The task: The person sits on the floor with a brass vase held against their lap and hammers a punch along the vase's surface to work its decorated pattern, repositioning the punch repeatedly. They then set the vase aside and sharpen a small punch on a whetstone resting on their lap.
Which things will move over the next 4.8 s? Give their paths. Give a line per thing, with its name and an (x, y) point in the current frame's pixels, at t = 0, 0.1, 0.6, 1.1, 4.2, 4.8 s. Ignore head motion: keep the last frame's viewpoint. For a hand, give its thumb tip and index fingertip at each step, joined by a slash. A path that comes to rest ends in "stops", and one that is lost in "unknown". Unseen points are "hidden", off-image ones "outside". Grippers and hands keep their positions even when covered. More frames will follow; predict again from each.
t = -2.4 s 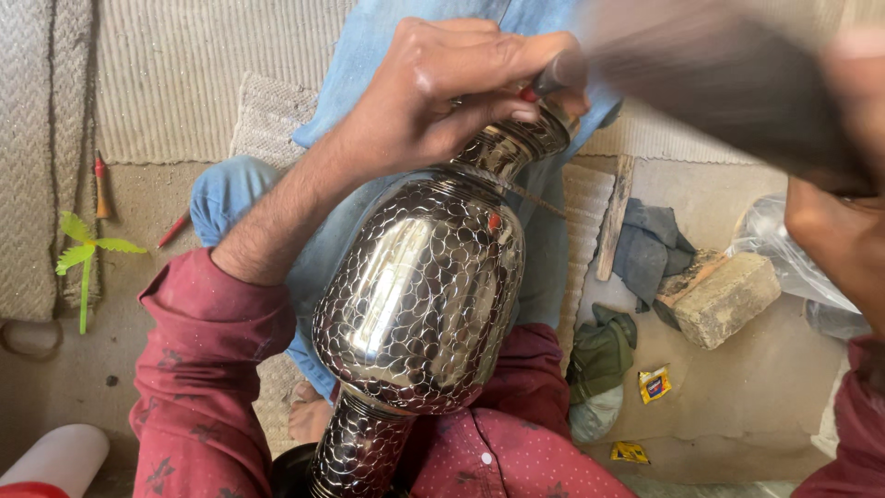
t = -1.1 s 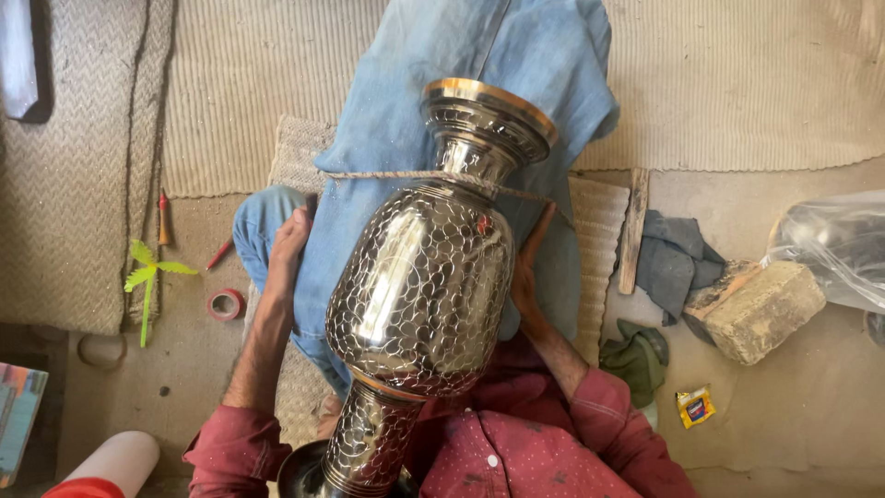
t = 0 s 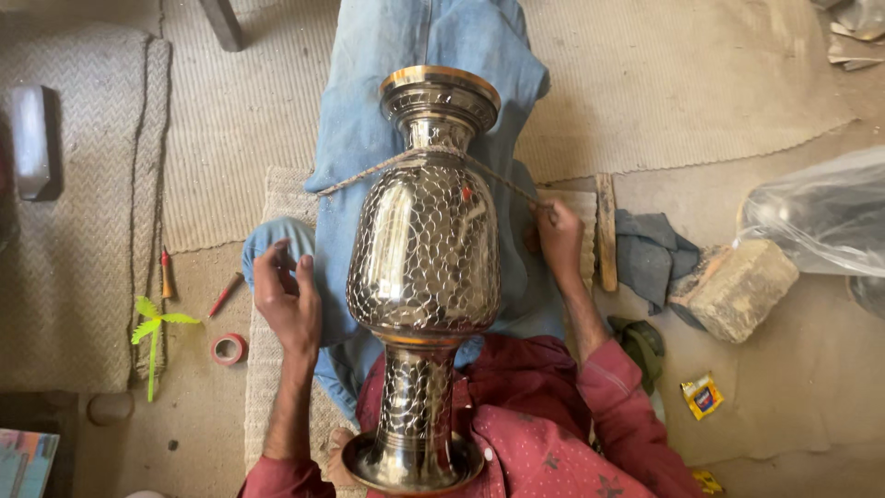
engraved brass vase: (423, 274) (423, 274) (422, 271) (415, 242) (615, 63) (628, 43)
twisted rope: (429, 151) (428, 149) (481, 114) (485, 35) stops
grey-brown whetstone: (32, 141) (32, 141) (32, 141) (32, 141) (231, 110) (423, 162)
small red-wrapped metal punch: (285, 271) (277, 292) hidden hidden hidden (350, 150)
left hand: (303, 245)/(282, 230) (309, 274)/(272, 257) (405, 355)/(401, 373) (370, 349)/(360, 371) (220, 117)/(230, 123) (362, 159)/(373, 120)
right hand: (527, 183)/(519, 189) (524, 163)/(517, 171) outside (435, 371)/(425, 402) (624, 13)/outside (619, 132)/(696, 97)

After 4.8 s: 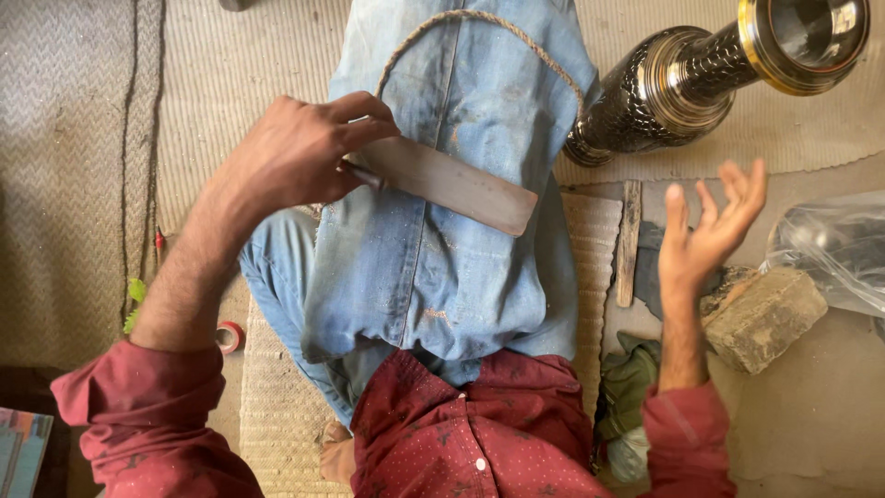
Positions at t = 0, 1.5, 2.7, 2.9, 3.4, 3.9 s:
grey-brown whetstone: (442, 183) (425, 154) (424, 135) (418, 131) (424, 136) (431, 144)
small red-wrapped metal punch: (362, 174) (553, 209) (562, 210) (563, 211) (554, 202) (524, 174)
left hand: (375, 184)/(390, 140) (391, 196)/(400, 119) (411, 170)/(418, 89) (412, 163)/(416, 79) (416, 161)/(418, 80) (418, 168)/(420, 88)
right hand: (672, 172)/(771, 145) (561, 213)/(552, 197) (572, 220)/(547, 200) (562, 211)/(538, 191) (544, 200)/(520, 179) (527, 192)/(495, 163)

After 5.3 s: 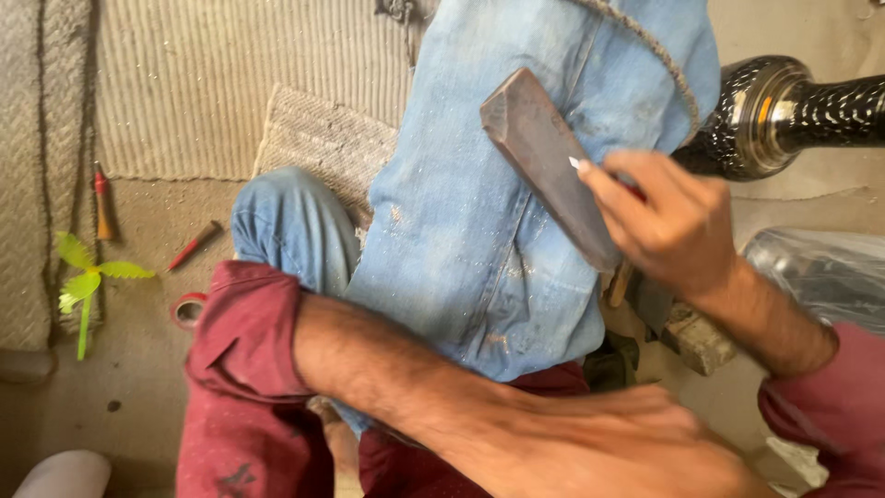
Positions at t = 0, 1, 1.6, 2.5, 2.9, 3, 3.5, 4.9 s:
small red-wrapped metal punch: (608, 177) (591, 162) (640, 232) (633, 221) (602, 175) (658, 248) (669, 269) (669, 272)
left hand: (696, 249)/(666, 243) (516, 185)/(549, 80) (522, 182)/(544, 79) (518, 181)/(541, 72) (534, 183)/(560, 68) (537, 184)/(565, 66) (514, 182)/(538, 77) (510, 190)/(537, 82)
right hand: (614, 199)/(596, 178) (603, 197)/(586, 164) (631, 238)/(609, 204) (631, 235)/(609, 202) (613, 208)/(595, 175) (642, 246)/(621, 214) (652, 264)/(624, 230) (650, 263)/(625, 231)

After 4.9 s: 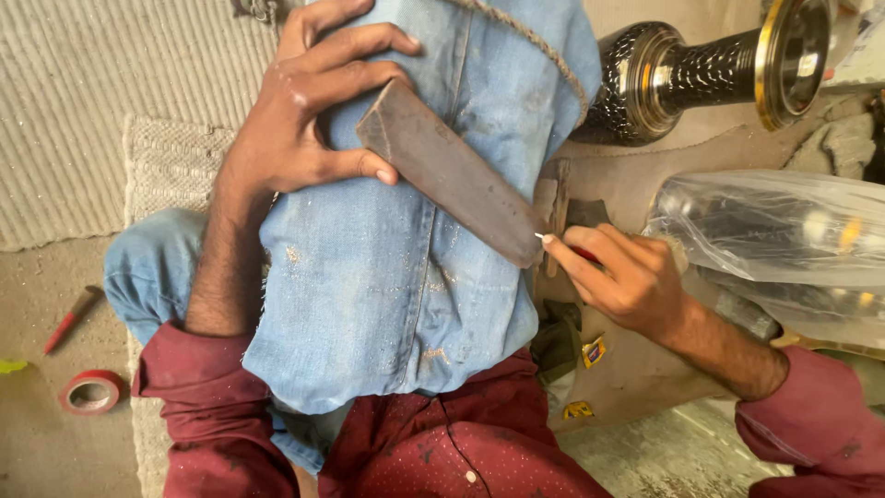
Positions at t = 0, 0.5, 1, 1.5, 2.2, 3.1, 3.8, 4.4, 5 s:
small red-wrapped metal punch: (575, 250) (566, 241) (530, 213) (504, 180) (572, 245) (576, 247) (485, 155) (550, 215) (584, 252)
right hand: (559, 243)/(528, 217) (551, 234)/(517, 205) (530, 221)/(503, 190) (527, 204)/(494, 176) (557, 242)/(527, 216) (555, 235)/(526, 214) (516, 190)/(485, 166) (547, 226)/(522, 203) (561, 241)/(531, 220)

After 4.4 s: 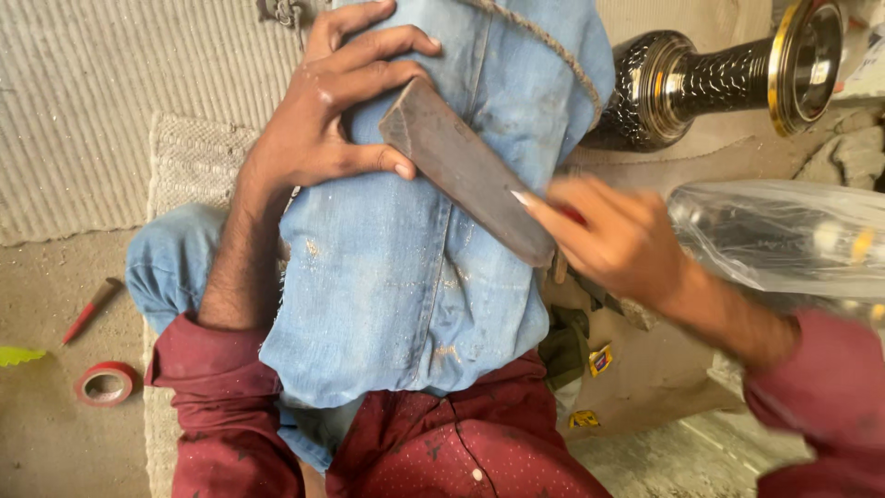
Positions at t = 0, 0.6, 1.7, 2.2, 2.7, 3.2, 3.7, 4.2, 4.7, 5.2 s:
small red-wrapped metal punch: (559, 210) (592, 247) (597, 255) (594, 258) (601, 255) (603, 259) (604, 261) (592, 253) (578, 236) (533, 186)
left hand: (425, 188)/(430, 77) (431, 192)/(438, 75) (408, 195)/(418, 89) (404, 204)/(410, 101) (400, 210)/(416, 102) (406, 209)/(416, 101) (413, 202)/(418, 95) (429, 197)/(433, 83) (419, 196)/(424, 88) (437, 196)/(446, 73)
right hand: (556, 222)/(531, 198) (569, 237)/(539, 215) (593, 258)/(566, 239) (581, 264)/(574, 246) (602, 263)/(573, 247) (597, 263)/(574, 246) (598, 257)/(575, 241) (594, 250)/(564, 223) (577, 239)/(543, 208) (549, 206)/(519, 178)

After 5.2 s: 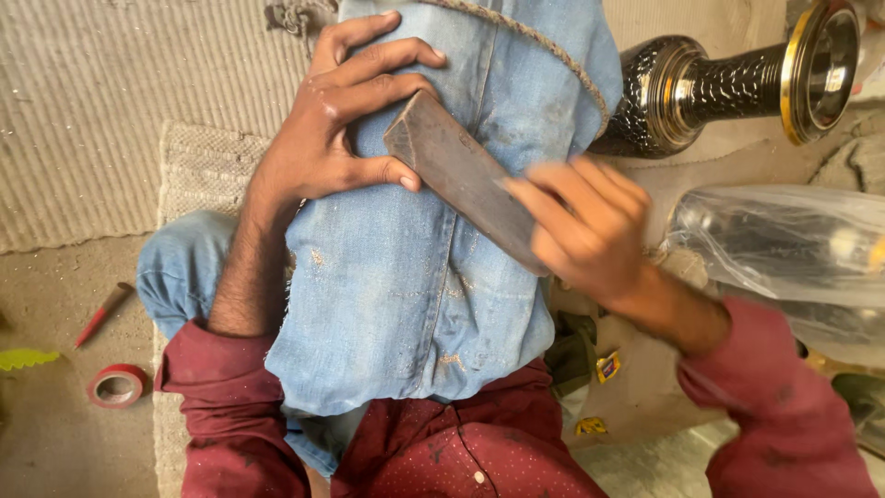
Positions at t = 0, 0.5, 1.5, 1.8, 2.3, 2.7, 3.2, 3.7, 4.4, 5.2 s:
small red-wrapped metal punch: (536, 192) (500, 161) (523, 192) (502, 180) (491, 162) (495, 162) (495, 167) (538, 207) (528, 194) (579, 263)
right hand: (553, 213)/(523, 185) (537, 206)/(512, 178) (541, 228)/(514, 195) (534, 219)/(507, 192) (526, 205)/(500, 179) (528, 207)/(504, 181) (525, 211)/(502, 184) (550, 231)/(524, 202) (540, 216)/(514, 187) (574, 264)/(545, 233)

